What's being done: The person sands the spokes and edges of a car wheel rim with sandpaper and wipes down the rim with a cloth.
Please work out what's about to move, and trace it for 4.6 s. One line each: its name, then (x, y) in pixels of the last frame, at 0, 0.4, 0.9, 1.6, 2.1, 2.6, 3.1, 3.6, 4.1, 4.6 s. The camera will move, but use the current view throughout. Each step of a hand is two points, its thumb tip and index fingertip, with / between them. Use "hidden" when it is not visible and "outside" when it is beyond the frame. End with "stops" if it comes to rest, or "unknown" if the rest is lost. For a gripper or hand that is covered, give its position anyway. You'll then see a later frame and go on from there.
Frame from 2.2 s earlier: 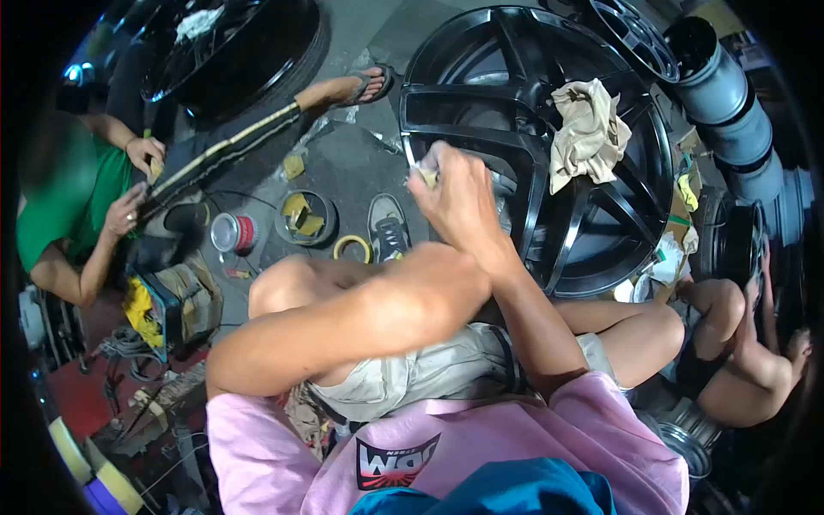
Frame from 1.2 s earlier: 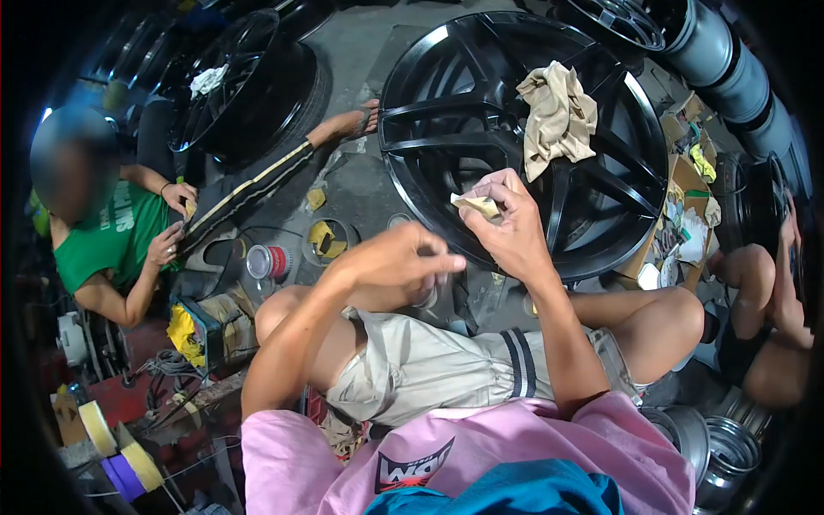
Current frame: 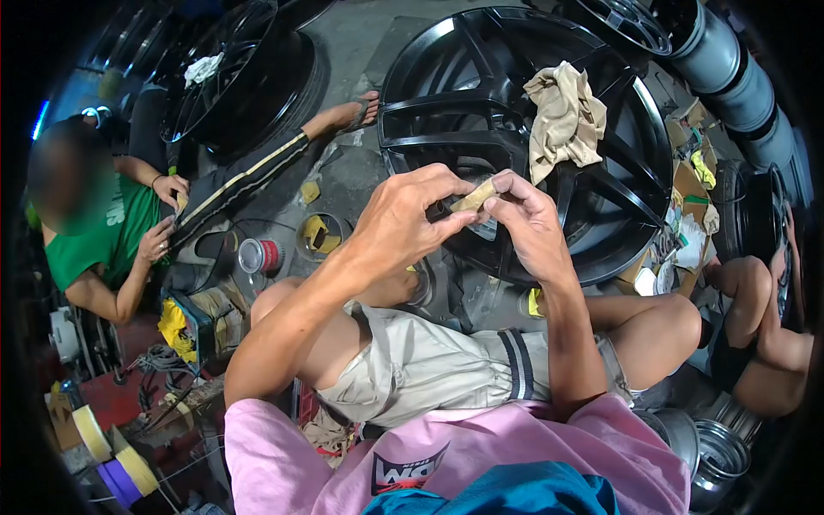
folded yellow sandpaper piece: (476, 197) (480, 192) (479, 207) (418, 189) (419, 198) (410, 186) (415, 198) (409, 185) (398, 175) (410, 184)
left hand: (467, 219)/(470, 188) (473, 208)/(466, 205) (469, 202)/(461, 195) (314, 142)/(311, 154) (320, 157)/(316, 161) (326, 166)/(320, 172) (334, 172)/(325, 176) (339, 176)/(328, 181) stops
right hand: (485, 199)/(478, 186) (486, 199)/(487, 183) (476, 202)/(488, 179) (406, 192)/(425, 191) (405, 200)/(424, 199) (399, 192)/(417, 192) (404, 198)/(420, 201) (394, 187)/(414, 190) (388, 179)/(407, 180) (395, 184)/(414, 186)

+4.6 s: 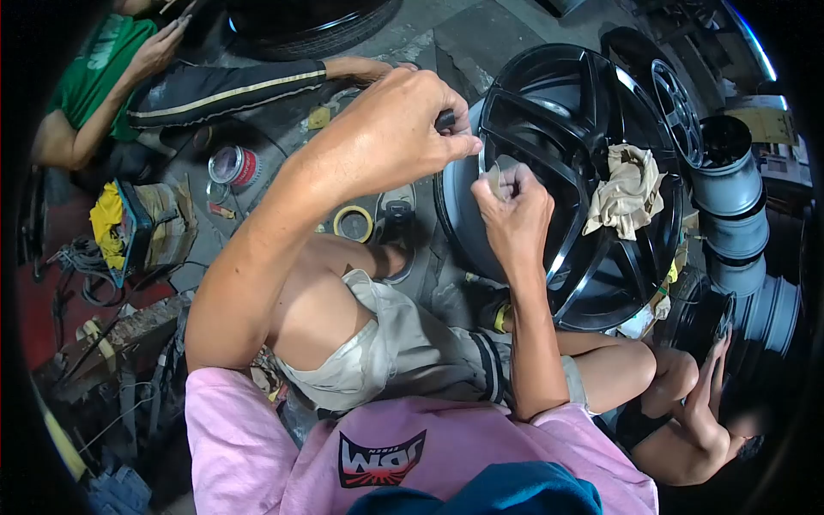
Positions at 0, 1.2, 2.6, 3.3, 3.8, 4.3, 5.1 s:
folded yellow sandpaper piece: (496, 182) (547, 262) (475, 171) (479, 182) (481, 173) (476, 166) (478, 184)
left hand: (472, 147)/(450, 140) (490, 151)/(436, 176) (523, 380)/(524, 376) (537, 370)/(532, 360) (479, 376)/(473, 366) (494, 371)/(486, 363) (517, 373)/(518, 357)
right hand: (483, 174)/(496, 185) (541, 255)/(548, 263) (492, 202)/(484, 167) (489, 207)/(481, 176) (489, 196)/(483, 170) (489, 189)/(482, 163) (493, 213)/(486, 177)

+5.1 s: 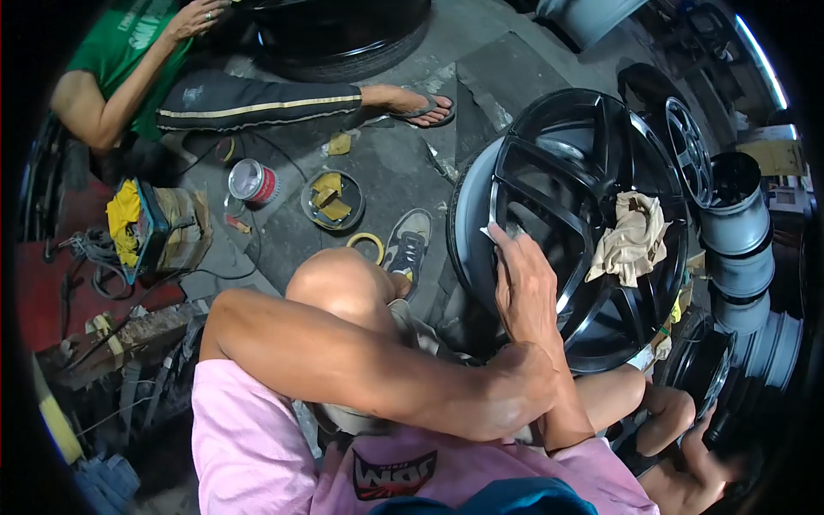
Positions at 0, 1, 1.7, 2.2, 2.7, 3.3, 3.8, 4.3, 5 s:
folded yellow sandpaper piece: (489, 232) (550, 300) (578, 339) (655, 426) (275, 243) hidden hidden hidden hidden
flat black sanding block: hidden hidden hidden hidden (553, 237) (428, 222) (457, 192) (474, 208) (467, 216)
left hand: (511, 411)/(513, 396) (513, 245)/(516, 231) (484, 363)/(517, 340) (630, 462)/(632, 417) (278, 245)/(278, 252) (380, 195)/(398, 207) (449, 198)/(441, 188) (488, 218)/(471, 213) (490, 209)/(476, 219)
right hand: (501, 260)/(497, 226) (552, 319)/(557, 296) (578, 349)/(582, 338) (567, 434)/(570, 390) (565, 259)/(563, 260) (457, 225)/(449, 212) (552, 232)/(557, 216) (626, 227)/(632, 217) (622, 242)/(624, 237)

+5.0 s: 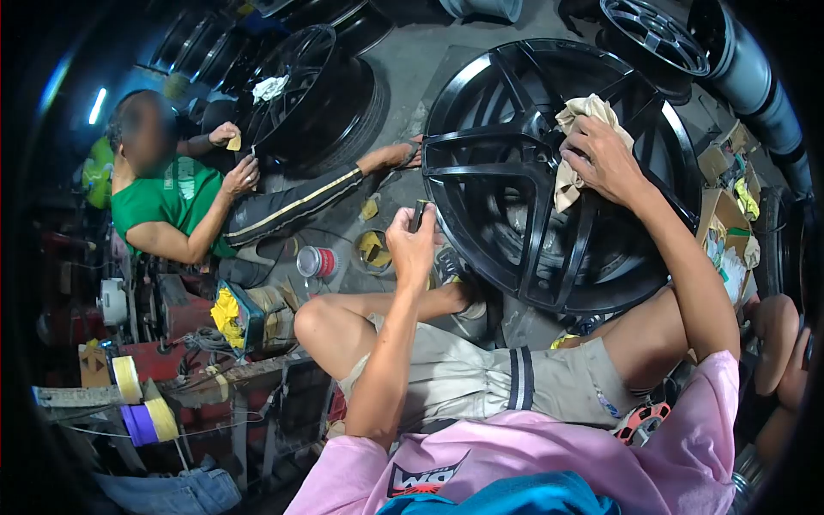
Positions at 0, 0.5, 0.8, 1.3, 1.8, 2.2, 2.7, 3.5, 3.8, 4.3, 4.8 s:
flat black sanding block: (418, 215) (417, 209) (411, 198) (419, 210) (412, 190) (412, 197) (417, 197) (503, 303) (497, 325) (477, 274) (500, 220)
left hand: (432, 201)/(430, 214) (429, 198)/(428, 217) (421, 187)/(421, 201) (429, 195)/(429, 209) (423, 176)/(421, 190) (424, 181)/(425, 197) (431, 187)/(427, 205) (512, 290)/(506, 310) (511, 320)/(499, 333) (478, 282)/(479, 270) (489, 224)/(491, 206)
right hand: (568, 156)/(572, 150) (567, 158)/(570, 150) (567, 159)/(571, 152) (566, 158)/(570, 154) (566, 158)/(570, 151) (566, 160)/(572, 154) (566, 161)/(569, 154) (562, 161)/(567, 155) (565, 170)/(568, 161) (490, 281)/(489, 260) (494, 229)/(500, 234)

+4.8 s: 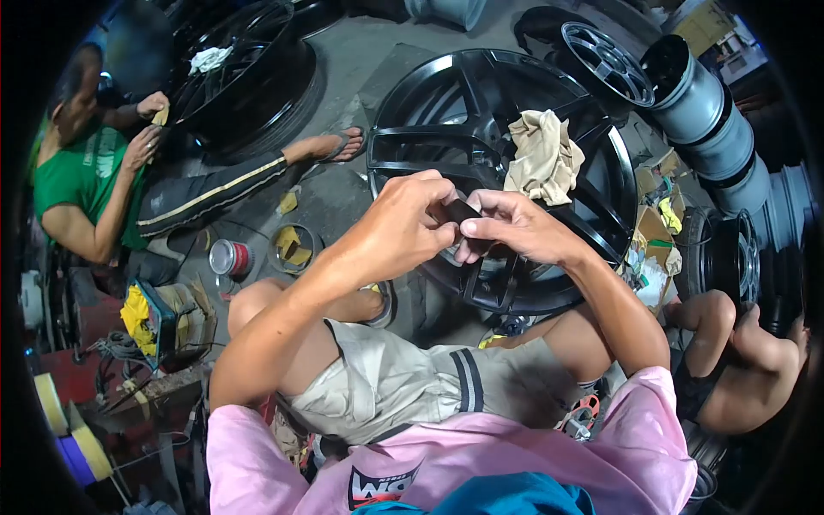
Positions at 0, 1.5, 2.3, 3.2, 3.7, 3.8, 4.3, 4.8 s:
flat black sanding block: (465, 220) (383, 174) (373, 132) (399, 125) (388, 173) (390, 168) (383, 174) (390, 189)
left hand: (453, 224)/(455, 206) (451, 322)/(445, 315) (452, 315)/(442, 311) (455, 312)/(442, 309) (441, 300)/(437, 294) (424, 279)/(423, 270) (419, 296)/(419, 285) (418, 316)/(415, 307)
right hand: (461, 229)/(462, 235) (399, 178)/(379, 169) (383, 135)/(362, 124) (402, 128)/(394, 118) (398, 180)/(385, 165) (400, 179)/(387, 166) (392, 175)/(382, 168) (390, 203)/(386, 188)

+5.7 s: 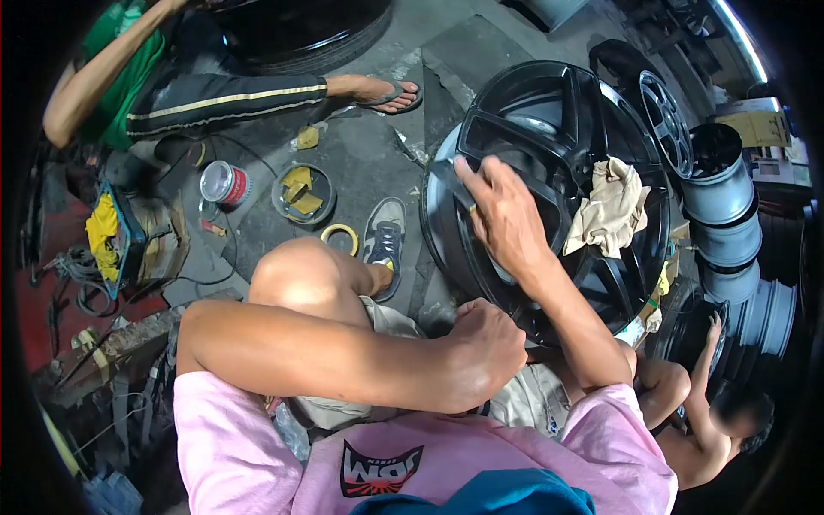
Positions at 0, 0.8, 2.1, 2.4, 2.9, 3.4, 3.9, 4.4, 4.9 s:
flat black sanding block: (453, 182) (466, 284) (504, 307) (474, 265) (479, 250) (532, 310) (458, 240) (456, 237) (458, 185)
left hand: (460, 374)/(470, 360) (467, 380)/(467, 366) (432, 294)/(479, 256) (427, 221)/(467, 177) (434, 226)/(429, 184) (449, 221)/(470, 173) (413, 219)/(454, 169) (431, 249)/(440, 220) (408, 196)/(402, 177)
right hand: (474, 210)/(463, 162) (493, 301)/(476, 257) (513, 337)/(516, 295) (473, 294)/(482, 255) (478, 261)/(485, 235) (527, 327)/(538, 295) (469, 273)/(469, 233) (470, 268)/(464, 228) (464, 209)/(459, 171)

